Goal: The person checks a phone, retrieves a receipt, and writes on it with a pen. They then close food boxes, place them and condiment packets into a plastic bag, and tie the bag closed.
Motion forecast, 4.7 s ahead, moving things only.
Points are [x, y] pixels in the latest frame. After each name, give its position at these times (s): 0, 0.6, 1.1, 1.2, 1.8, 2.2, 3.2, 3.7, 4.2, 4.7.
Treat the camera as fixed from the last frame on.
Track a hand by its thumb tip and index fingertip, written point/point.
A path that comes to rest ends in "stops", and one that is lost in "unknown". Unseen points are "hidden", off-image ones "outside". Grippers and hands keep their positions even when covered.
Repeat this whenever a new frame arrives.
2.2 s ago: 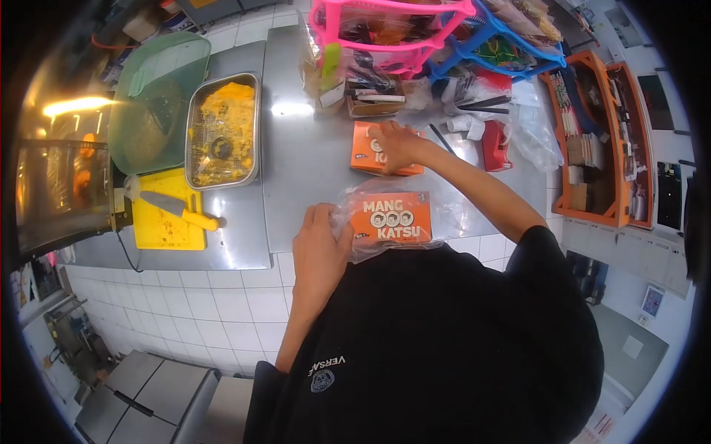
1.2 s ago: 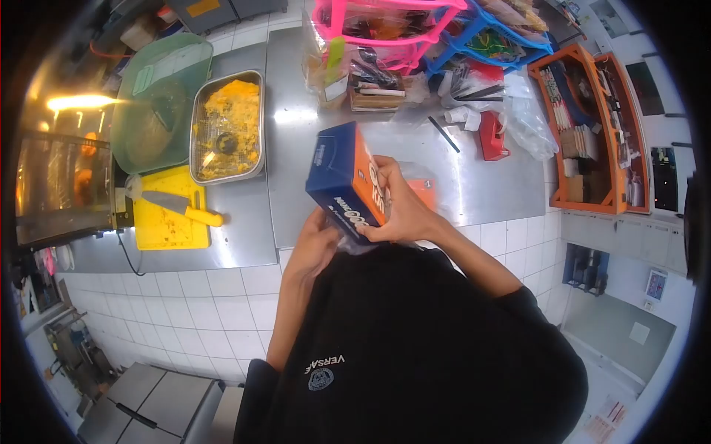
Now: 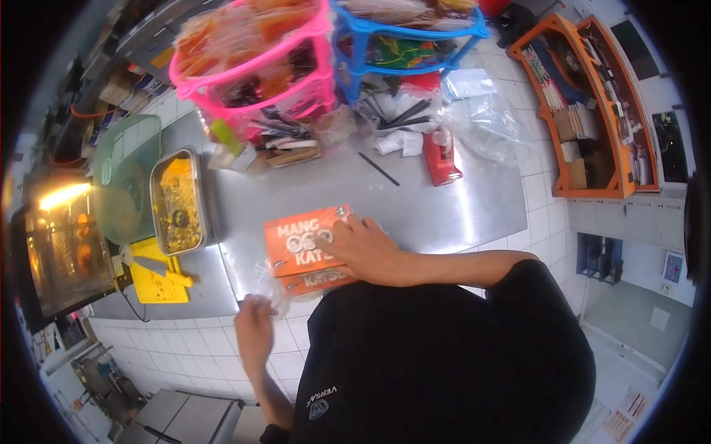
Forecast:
clear plastic carrier bag: [291, 280] [291, 280] [291, 280] [291, 280] [291, 280] [291, 280] [291, 280] [291, 280] [291, 280] [309, 253]
clear disposable plastic glove: hidden [446, 125] [454, 141] [450, 142] [440, 161] [487, 201] [443, 155] [444, 155] [431, 211] [293, 185]
left hand: [259, 313]/[262, 301] [318, 264]/[307, 242] [450, 124]/[444, 137] [444, 121]/[439, 132] [449, 142]/[447, 127] [445, 130]/[445, 111] [461, 140]/[451, 112] [458, 125]/[459, 99] [362, 230]/[342, 187] [248, 233]/[252, 236]
right hand: [342, 266]/[326, 239] [441, 123]/[443, 114] [479, 139]/[470, 136] [480, 154]/[473, 152] [455, 126]/[449, 125] [509, 178]/[498, 180] [469, 143]/[463, 142] [473, 149]/[468, 146] [471, 159]/[468, 160] [285, 250]/[278, 242]

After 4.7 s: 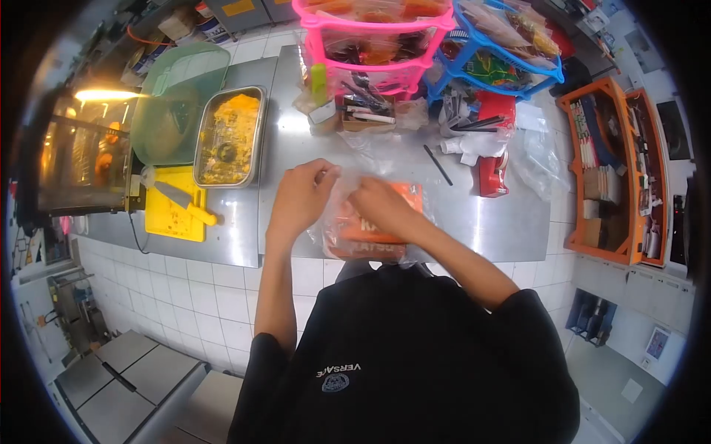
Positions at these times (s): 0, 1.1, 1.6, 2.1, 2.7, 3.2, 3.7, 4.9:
orange Mang Katsu food box: [380, 213] [365, 213] [355, 234] [370, 239] stops
clear plastic carrier bag: [361, 220] [340, 218] [342, 238] [354, 227] [352, 226] [356, 226] [362, 225] [369, 230]
clear disposable plastic glove: [367, 144] [367, 144] [367, 144] [367, 144] [367, 144] [376, 156] [371, 194] hidden
left hand: [334, 171]/[332, 177] [315, 216]/[309, 210] [308, 244]/[311, 242] [311, 210]/[321, 208] [314, 243]/[323, 249] [307, 234]/[303, 205] [321, 243]/[318, 209] [374, 257]/[377, 224]
right hand: [350, 206]/[344, 196] [376, 242]/[362, 199] [364, 212]/[355, 207] [378, 192]/[386, 199] [371, 208]/[364, 207] [370, 157]/[376, 153] [369, 206]/[372, 200] [460, 238]/[452, 242]

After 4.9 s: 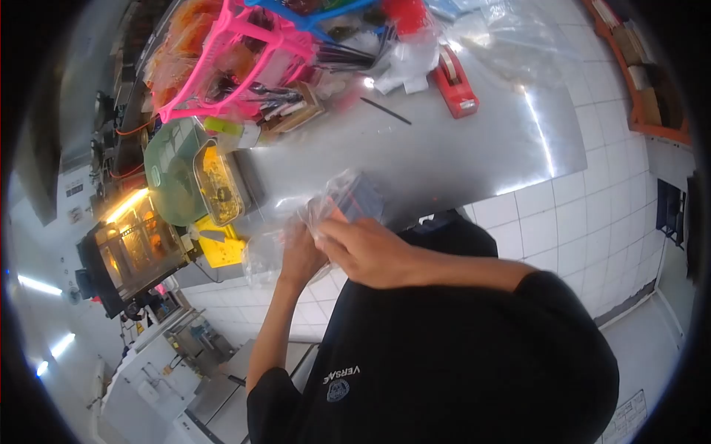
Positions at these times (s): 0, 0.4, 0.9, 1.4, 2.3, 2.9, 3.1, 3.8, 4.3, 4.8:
white paper receipt: [402, 75] [402, 75] [405, 68] [301, 147] [207, 233] [183, 218] [187, 225] [194, 227] [184, 227] [204, 243]
left hand: [333, 244]/[322, 214] [272, 257]/[247, 255] [237, 291]/[217, 285] [295, 169]/[294, 146] [203, 230]/[189, 218] [189, 215]/[199, 195] [180, 191]/[182, 180] [172, 229]/[174, 203] [166, 230]/[168, 200] [165, 238]/[168, 224]
right hand: [321, 238]/[329, 238] [398, 122]/[405, 121] [381, 81]/[402, 78] [306, 169]/[302, 148] [222, 232]/[221, 215] [180, 246]/[173, 235] [198, 262]/[189, 255] [185, 218]/[187, 208] [231, 235]/[215, 214] [255, 240]/[262, 228]

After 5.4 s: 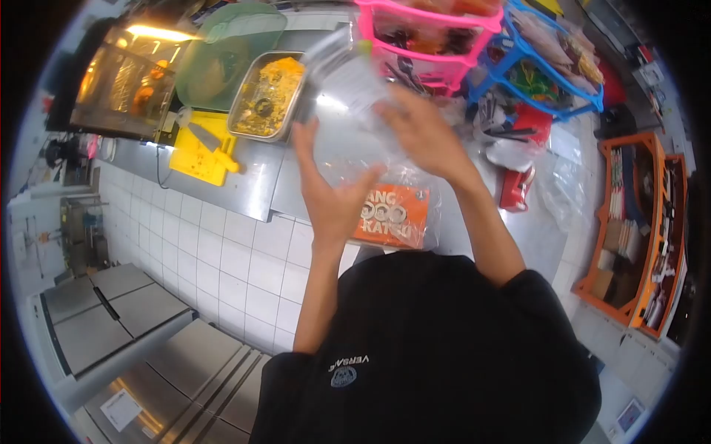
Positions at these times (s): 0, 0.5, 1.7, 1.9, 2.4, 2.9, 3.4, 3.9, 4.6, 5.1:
clear plastic carrier bag: [387, 209] [387, 209] [387, 209] [387, 209] [387, 209] [387, 209] [378, 211] [368, 211] [383, 208] [398, 210]
white paper receipt: [353, 87] [369, 204] [392, 218] [395, 219] [395, 215] [395, 215] [388, 212] stops
left hand: [370, 161]/[318, 121] [292, 235]/[277, 226] [392, 220]/[376, 200] [387, 222]/[370, 193] [387, 222]/[366, 190] [385, 225]/[371, 196] [295, 210]/[297, 208] [306, 223]/[322, 226] [411, 232]/[396, 178] [424, 219]/[410, 210]
right hand: [376, 111]/[377, 102] [391, 210]/[392, 204] [510, 215]/[507, 215] [459, 223]/[455, 223] [383, 200]/[392, 200] [437, 207]/[466, 213] [454, 216]/[469, 214] [420, 212]/[421, 217] [356, 245]/[367, 236] [387, 276]/[396, 252]

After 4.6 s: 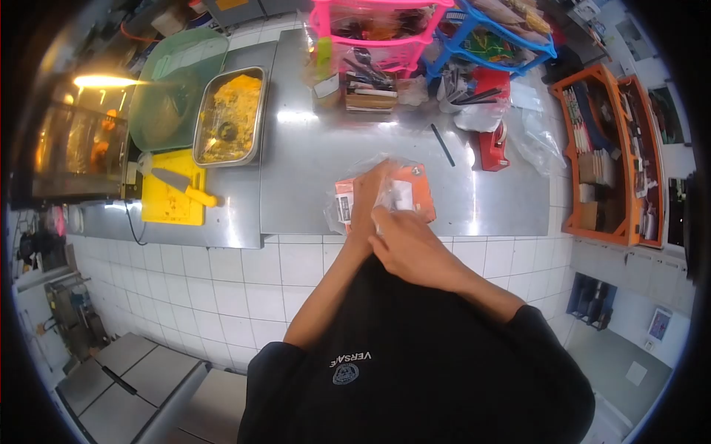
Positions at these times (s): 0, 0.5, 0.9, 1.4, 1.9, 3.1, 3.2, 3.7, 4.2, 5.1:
orange Mang Katsu food box: [386, 198] [386, 198] [386, 198] [396, 200] [361, 202] [369, 149] stops
orange Mang Katsu food box: hidden hidden hidden [468, 170] [438, 186] hidden hidden hidden hidden hidden
clear plastic carrier bag: [381, 198] [393, 197] [392, 193] [391, 206] [376, 202] [360, 172] [361, 172] [357, 167] [353, 160] [354, 158]
white paper receipt: [383, 200] [383, 200] [383, 200] [382, 210] [341, 190] [373, 130] stops
thin cable tie: hidden hidden hidden hidden hidden hidden hidden [505, 90] [367, 146] [378, 137]
left hand: [421, 211]/[393, 163] [428, 195]/[413, 190] [430, 191]/[421, 187] [425, 170]/[413, 161] [373, 179]/[383, 190] [364, 141]/[370, 135] [361, 142]/[365, 134] [363, 139]/[358, 137] [359, 146]/[354, 136] [358, 129]/[358, 131]
right hand: [375, 238]/[384, 227] [418, 259]/[418, 233] [438, 248]/[431, 223] [487, 184]/[444, 147] [417, 204]/[415, 230] [468, 83]/[468, 84] [466, 85]/[467, 86] [496, 86]/[497, 92] [369, 144]/[367, 147] [383, 136]/[385, 127]

